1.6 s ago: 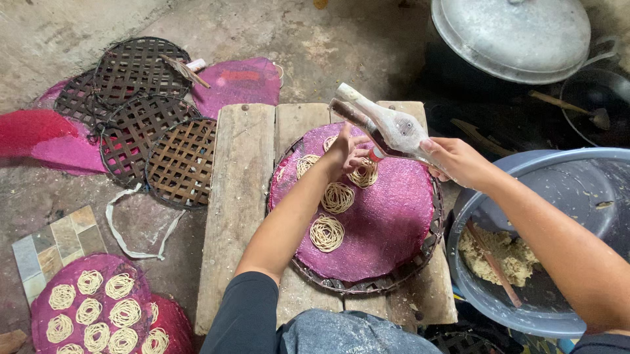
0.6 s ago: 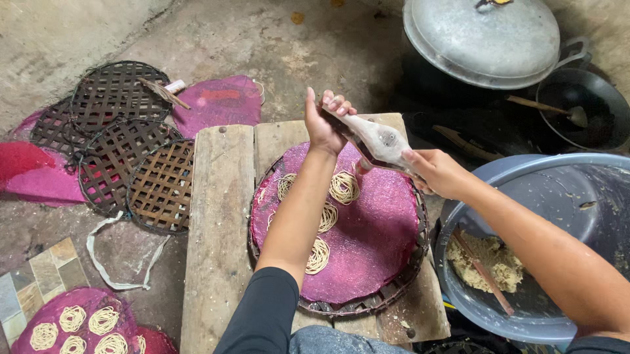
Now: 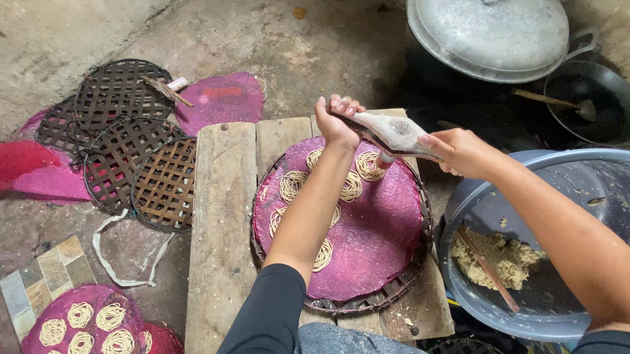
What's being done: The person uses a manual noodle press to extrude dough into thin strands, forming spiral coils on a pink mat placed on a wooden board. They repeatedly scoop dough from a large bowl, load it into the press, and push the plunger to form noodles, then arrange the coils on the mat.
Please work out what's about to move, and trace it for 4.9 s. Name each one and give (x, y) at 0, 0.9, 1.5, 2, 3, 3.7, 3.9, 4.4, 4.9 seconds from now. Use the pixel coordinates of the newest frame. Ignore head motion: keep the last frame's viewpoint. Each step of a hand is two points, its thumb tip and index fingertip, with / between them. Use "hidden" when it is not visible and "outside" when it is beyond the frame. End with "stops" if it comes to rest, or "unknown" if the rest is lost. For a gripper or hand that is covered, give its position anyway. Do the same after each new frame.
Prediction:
wooden press plunger with white piston: (397, 131) (409, 121) outside (460, 348) (548, 177) (533, 175) (533, 174) (531, 172) (559, 182)
noodle press barrel with brown handles: (386, 148) (388, 131) outside (365, 229) (481, 204) (477, 203) (479, 203) (476, 199) (496, 205)
flat wooden dough spatula: (488, 269) (488, 269) (488, 269) (488, 269) (488, 269) (502, 277) (478, 277) (464, 261) (629, 289)
left hand: (321, 90)/(334, 105) (364, 151)/(358, 134) (341, 353)/(365, 328) (375, 262)/(391, 237) (496, 223)/(499, 205) (493, 220)/(490, 199) (497, 220)/(493, 200) (491, 219)/(490, 196) (496, 213)/(514, 174)
right hand: (421, 139)/(422, 145) (427, 138)/(430, 154) outside/(415, 340) outside/(513, 342) (482, 282)/(486, 278) (494, 298)/(492, 295) (465, 284)/(463, 280) (449, 265)/(448, 253) (608, 296)/(578, 278)

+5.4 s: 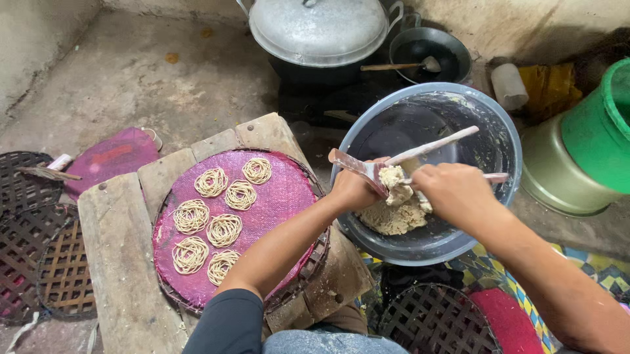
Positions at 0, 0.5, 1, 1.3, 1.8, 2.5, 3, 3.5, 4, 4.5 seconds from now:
wooden press plunger with white piston: (418, 152) (426, 149) (426, 124) (401, 98) (369, 78) (283, 283) (246, 225) (257, 179) (254, 200) (278, 184)
noodle press barrel with brown handles: (379, 177) (384, 175) (388, 160) (372, 142) (341, 123) (264, 275) (252, 252) (239, 214) (233, 228) (258, 212)
flat wooden dough spatula: (448, 179) (445, 184) (461, 179) (448, 160) (424, 179) (398, 209) stops
scoop of pale dough: (396, 184) (398, 181) (399, 162) (380, 141) (341, 120) hidden hidden hidden hidden hidden
left hand: (381, 193)/(387, 160) (391, 189)/(393, 152) (398, 175)/(394, 132) (382, 152)/(372, 107) (355, 142)/(349, 120) (282, 281)/(275, 261) (264, 250)/(253, 212) (270, 222)/(241, 197) (127, 163)/(187, 117) (208, 144)/(234, 131)
right hand: (425, 185)/(423, 185) (421, 186)/(418, 180) (434, 175)/(431, 172) (464, 179)/(464, 172) (434, 209)/(429, 195) (296, 286)/(272, 276) (281, 229)/(269, 183) (282, 243)/(205, 261) (271, 242)/(224, 286) (273, 226)/(236, 257)

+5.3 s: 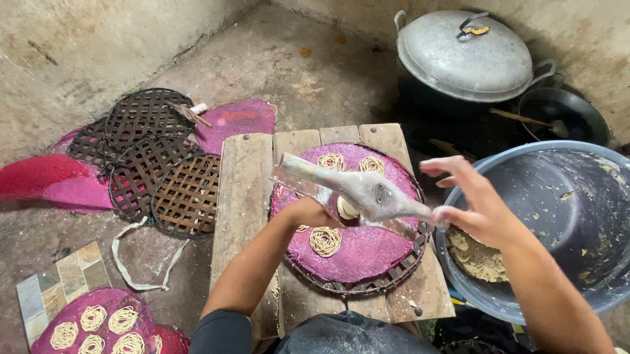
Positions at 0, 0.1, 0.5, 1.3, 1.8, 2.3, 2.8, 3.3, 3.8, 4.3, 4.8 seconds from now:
wooden press plunger with white piston: (374, 195) (380, 201) (395, 195) (397, 201) (411, 213) (403, 199) (425, 218) (434, 219) (430, 217) (425, 215) (419, 213)
noodle press barrel with brown handles: (343, 208) (347, 213) (356, 207) (363, 207) (380, 213) (368, 208) (390, 227) (399, 228) (397, 226) (392, 221) (389, 222)
left hand: (349, 229)/(359, 216) (348, 234)/(359, 216) (352, 236)/(357, 191) (371, 227)/(373, 194) (381, 227)/(369, 190) (345, 228)/(426, 245) (374, 253)/(442, 270) (387, 260)/(442, 282) (391, 261)/(432, 274) (387, 253)/(432, 271) (384, 253)/(424, 269)
right hand: (434, 217)/(428, 170) (440, 234)/(398, 195) (426, 233)/(397, 222) (414, 254)/(386, 240) (392, 134)/(363, 136) (386, 119)/(363, 130) (419, 145)/(395, 154) (427, 153)/(411, 161) (424, 154)/(417, 158) (417, 147)/(408, 149) (412, 149)/(403, 154)

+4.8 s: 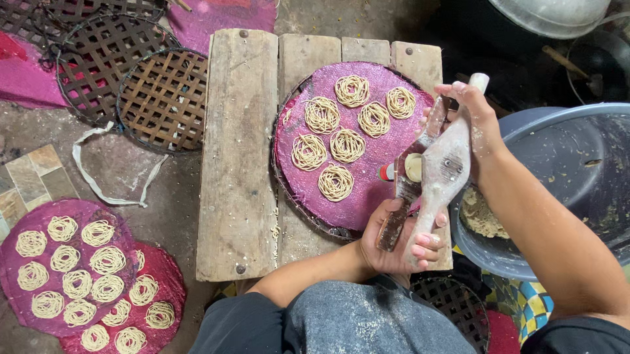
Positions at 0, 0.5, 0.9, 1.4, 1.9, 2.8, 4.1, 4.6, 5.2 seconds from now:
wooden press plunger with white piston: (446, 165) (448, 174) (428, 158) (492, 126) (438, 133) (302, 131) (276, 162) stops
noodle press barrel with brown handles: (408, 169) (411, 179) (393, 165) (439, 122) (395, 143) (316, 159) (301, 176) (300, 182) (304, 180)
small scrap of noodle strands: hidden hidden (361, 167) hidden hidden (365, 177) (373, 151) (371, 150) (456, 187)
left hand: (397, 203)/(438, 225) (407, 209)/(445, 231) (391, 200)/(427, 220) (384, 148)/(397, 178) (422, 142)/(414, 119) (334, 162)/(332, 140) (295, 173)/(302, 154) (310, 181)/(301, 154) (311, 183)/(307, 161)
right hand: (460, 85)/(439, 90) (453, 94)/(436, 101) (431, 75)/(414, 82) (560, 13)/(507, 21) (583, 70)/(511, 55) (365, 157)/(369, 155) (366, 153)/(369, 147) (375, 151)/(376, 145) (365, 151)/(365, 145)

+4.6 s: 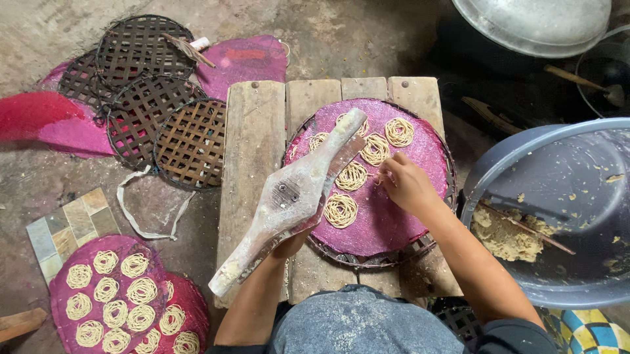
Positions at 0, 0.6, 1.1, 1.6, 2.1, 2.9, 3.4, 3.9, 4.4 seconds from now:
wooden press plunger with white piston: (289, 197) (292, 194) (308, 185) (410, 222) (493, 170) (381, 179) (377, 180) (380, 174) (398, 169)
noodle press barrel with brown handles: (310, 211) (314, 209) (321, 209) (368, 218) (436, 168) (361, 201) (358, 198) (361, 194) (368, 179)
small scrap of noodle strands: (380, 177) (469, 209) (559, 240) hidden hidden hidden hidden hidden hidden
left hand: (319, 209)/(310, 185) (320, 211)/(317, 191) (336, 211)/(339, 199) (369, 239)/(377, 215) (298, 211)/(278, 179) (282, 144)/(299, 138) (282, 142)/(297, 139) (280, 131)/(304, 127) (336, 217)/(333, 182)
right hand: (384, 177)/(383, 171) (374, 178)/(373, 172) (538, 237)/(538, 226) (427, 282)/(386, 245) (451, 239)/(427, 192) (421, 194)/(418, 201) (412, 197)/(414, 209) (415, 191)/(414, 194) (425, 190)/(409, 196)

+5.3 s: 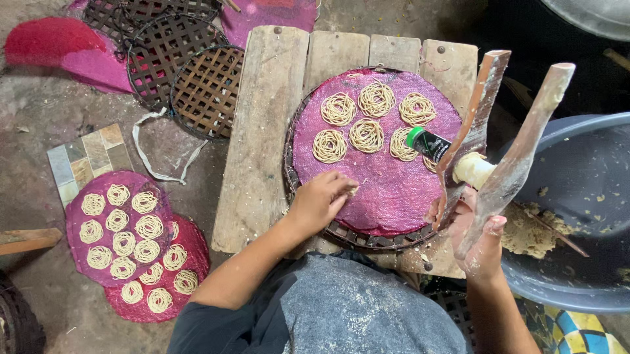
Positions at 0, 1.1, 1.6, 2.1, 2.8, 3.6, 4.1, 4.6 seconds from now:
wooden press plunger with white piston: (504, 179) (459, 191) (376, 160) (373, 156) (386, 142) (408, 141) (405, 142) (422, 138)
noodle press barrel with brown handles: (459, 165) (415, 195) (355, 177) (351, 176) (361, 158) (386, 157) (384, 155) (399, 152)
left hand: (347, 198)/(356, 185) (369, 96)/(432, 89) (278, 106)/(299, 113) (275, 104)/(297, 112) (324, 131)/(345, 140) (322, 77)/(344, 96) (317, 77)/(341, 94) (346, 93)/(373, 100)
right hand: (505, 225)/(448, 184) (484, 234)/(439, 215) (406, 179)/(407, 184) (397, 172)/(403, 190) (410, 163)/(411, 154) (432, 160)/(429, 172) (431, 160)/(429, 167) (446, 156)/(444, 151)

